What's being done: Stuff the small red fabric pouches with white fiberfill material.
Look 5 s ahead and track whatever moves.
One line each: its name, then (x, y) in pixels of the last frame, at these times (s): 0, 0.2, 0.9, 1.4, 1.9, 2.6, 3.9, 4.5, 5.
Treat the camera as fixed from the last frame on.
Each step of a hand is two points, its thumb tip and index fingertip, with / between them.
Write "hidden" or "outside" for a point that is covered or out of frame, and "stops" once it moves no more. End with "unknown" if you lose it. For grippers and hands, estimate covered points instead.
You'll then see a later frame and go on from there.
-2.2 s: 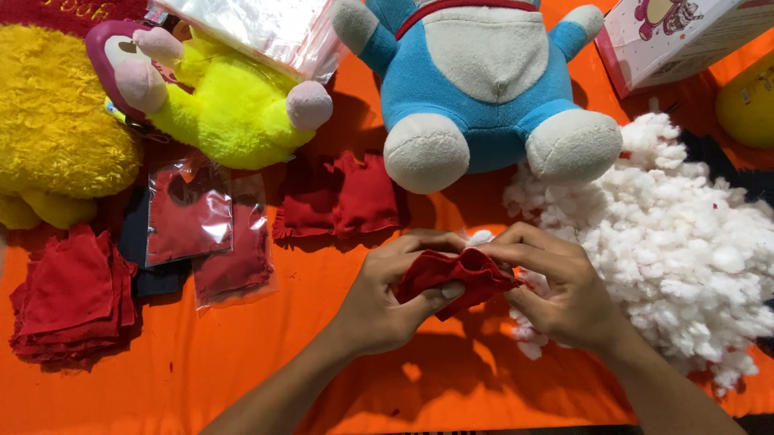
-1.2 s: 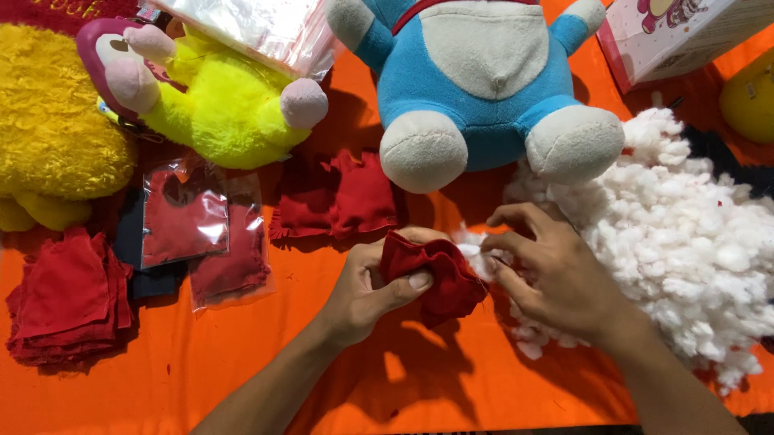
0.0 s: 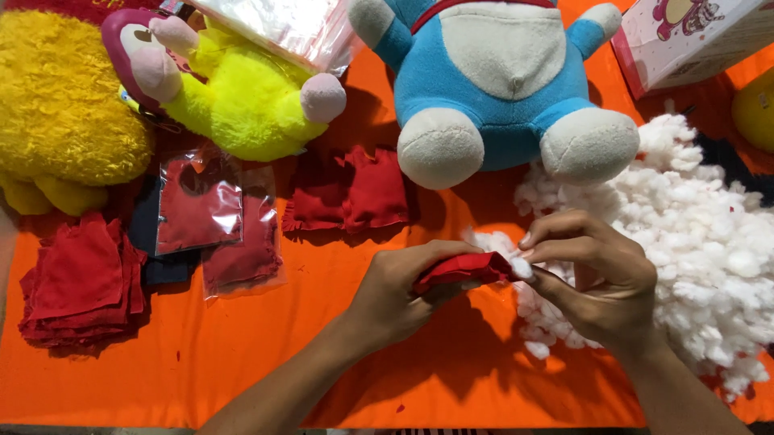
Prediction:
small red fabric pouch: (466, 271) (457, 275) (473, 288) (469, 280) (472, 283) (462, 282) (469, 288) (473, 291) (468, 287)
tuft of white fiberfill: (519, 265) (503, 272) (501, 274) (502, 282) (502, 274) hidden hidden hidden hidden
left hand: (472, 285)/(477, 252) (469, 288)/(472, 254) (482, 302)/(481, 262) (476, 294)/(478, 255) (480, 299)/(478, 261) (470, 302)/(475, 262) (460, 298)/(469, 268) (460, 296)/(474, 269) (451, 297)/(468, 265)
right hand: (521, 276)/(527, 257) (512, 281)/(502, 267) (505, 280)/(499, 267) (504, 294)/(492, 283) (508, 283)/(495, 275) (495, 290)/(482, 279) (493, 300)/(495, 293) (499, 292)/(498, 298) (502, 288)/(499, 283)

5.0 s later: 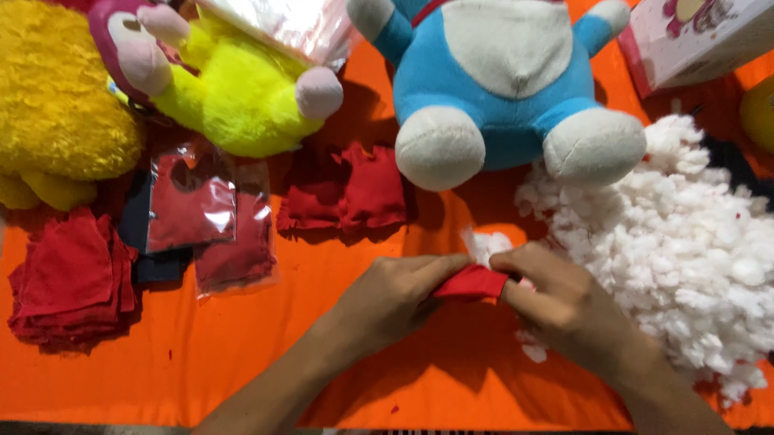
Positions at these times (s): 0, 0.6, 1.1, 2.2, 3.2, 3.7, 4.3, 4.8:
small red fabric pouch: (469, 283) (476, 280) (468, 278) (465, 291) (477, 300) (473, 289) (471, 290) (487, 269)
left hand: (452, 292)/(470, 260) (461, 294)/(471, 259) (463, 299)/(477, 266) (465, 308)/(479, 284) (462, 313)/(478, 286) (458, 301)/(481, 277) (456, 302)/(478, 282) (474, 290)/(474, 256)
right hand: (503, 284)/(501, 279) (503, 291)/(513, 284) (492, 298)/(495, 281) (506, 314)/(488, 296) (481, 327)/(482, 308) (490, 314)/(492, 299) (495, 307)/(492, 294) (496, 292)/(501, 256)

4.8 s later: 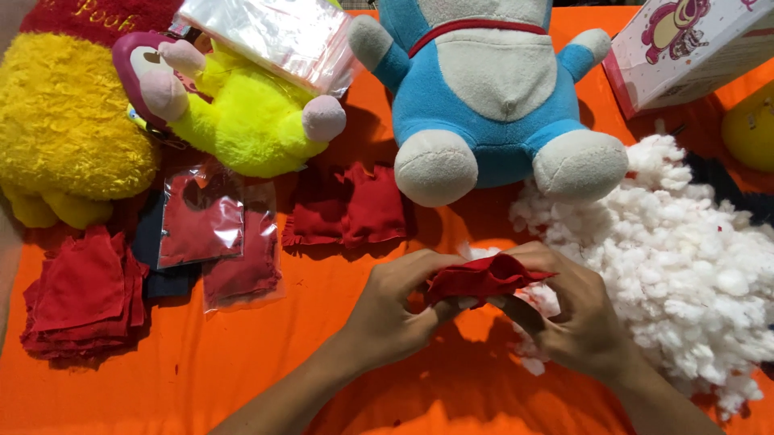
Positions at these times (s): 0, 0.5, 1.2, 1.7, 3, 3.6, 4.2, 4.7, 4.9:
small red fabric pouch: (484, 279) (479, 268) (476, 277) (457, 276) (478, 309) (471, 308) (466, 297) stops
left hand: (471, 299)/(471, 266) (468, 297)/(465, 276) (467, 294)/(466, 279) (459, 287)/(466, 257) (479, 326)/(483, 288) (474, 327)/(479, 290) (461, 314)/(475, 275) (464, 314)/(473, 279) (455, 315)/(474, 282)
right hand: (493, 302)/(497, 267) (481, 309)/(475, 277) (478, 306)/(481, 284) (498, 296)/(492, 266) (483, 348)/(482, 321) (485, 331)/(487, 311) (494, 308)/(504, 295) (496, 297)/(492, 298) (487, 310)/(495, 292)

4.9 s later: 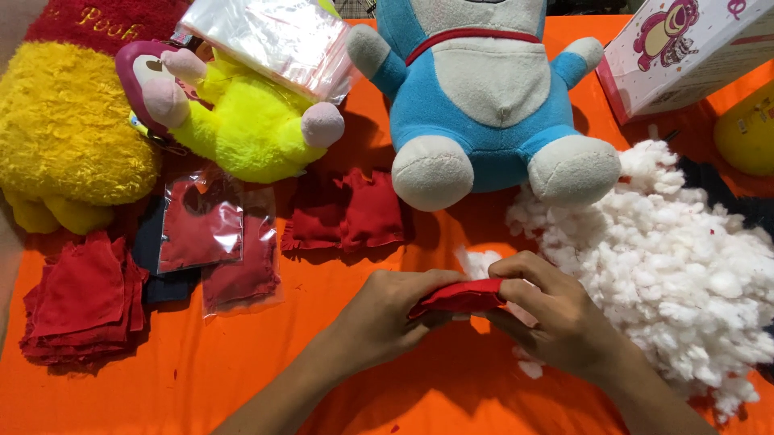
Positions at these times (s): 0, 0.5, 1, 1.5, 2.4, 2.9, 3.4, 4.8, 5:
left hand: (450, 316)/(469, 283) (457, 312)/(481, 284) (464, 317)/(486, 287) (462, 317)/(478, 295) (471, 327)/(477, 309) (463, 317)/(469, 305) (465, 317)/(478, 293) (468, 326)/(474, 292) (451, 313)/(470, 288)
right hand: (482, 312)/(489, 293) (495, 317)/(494, 303) (484, 330)/(469, 314) (478, 341)/(468, 315) (480, 345)/(466, 324) (483, 338)/(479, 309) (482, 336)/(477, 312) (488, 314)/(493, 314) (490, 305)/(488, 300)

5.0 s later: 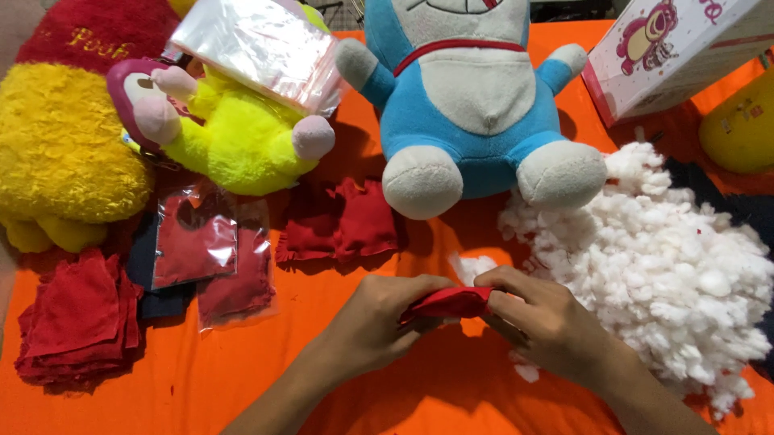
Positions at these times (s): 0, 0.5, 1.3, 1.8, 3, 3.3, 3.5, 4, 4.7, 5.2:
small red fabric pouch: (450, 303) (457, 314) (449, 294) (452, 298) (441, 285) (444, 287) (440, 290) (439, 296) (451, 300) (451, 301)
tuft of white fiberfill: hidden hidden hidden hidden (501, 256) (486, 268) (479, 272) hidden hidden hidden
left hand: (442, 317)/(460, 292) (447, 323)/(463, 301) (447, 316)/(456, 284) (452, 318)/(460, 295) (442, 303)/(450, 279) (448, 305)/(452, 278) (453, 308)/(456, 279) (452, 313)/(458, 284) stops
right hand: (481, 308)/(478, 303) (480, 320)/(491, 321) (474, 302)/(471, 280) (488, 304)/(462, 279) (511, 269)/(505, 248) (492, 276)/(490, 260) (481, 286)/(491, 259) (463, 313)/(455, 292) (462, 321)/(480, 303) (470, 316)/(467, 295)

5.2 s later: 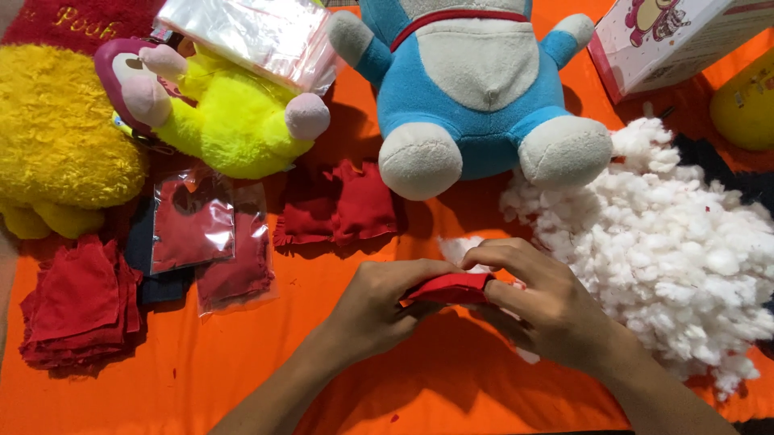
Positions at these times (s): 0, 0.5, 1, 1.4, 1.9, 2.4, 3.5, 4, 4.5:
small red fabric pouch: (450, 289) (449, 289) (453, 285) (449, 288) (424, 257) (437, 264) (441, 275) stops
left hand: (452, 300)/(460, 270) (442, 300)/(460, 268) (444, 292)/(454, 273) (439, 299)/(457, 277) (430, 279)/(429, 239) (440, 285)/(445, 252) (445, 294)/(441, 283) (448, 300)/(447, 281) (454, 302)/(454, 259)
right hand: (468, 304)/(466, 283) (483, 288)/(490, 291) (481, 283)/(470, 280) (479, 290)/(469, 283) (477, 291)/(475, 261) (468, 282)/(463, 267) (484, 284)/(479, 285) (494, 271)/(488, 253) (502, 256)/(514, 240)

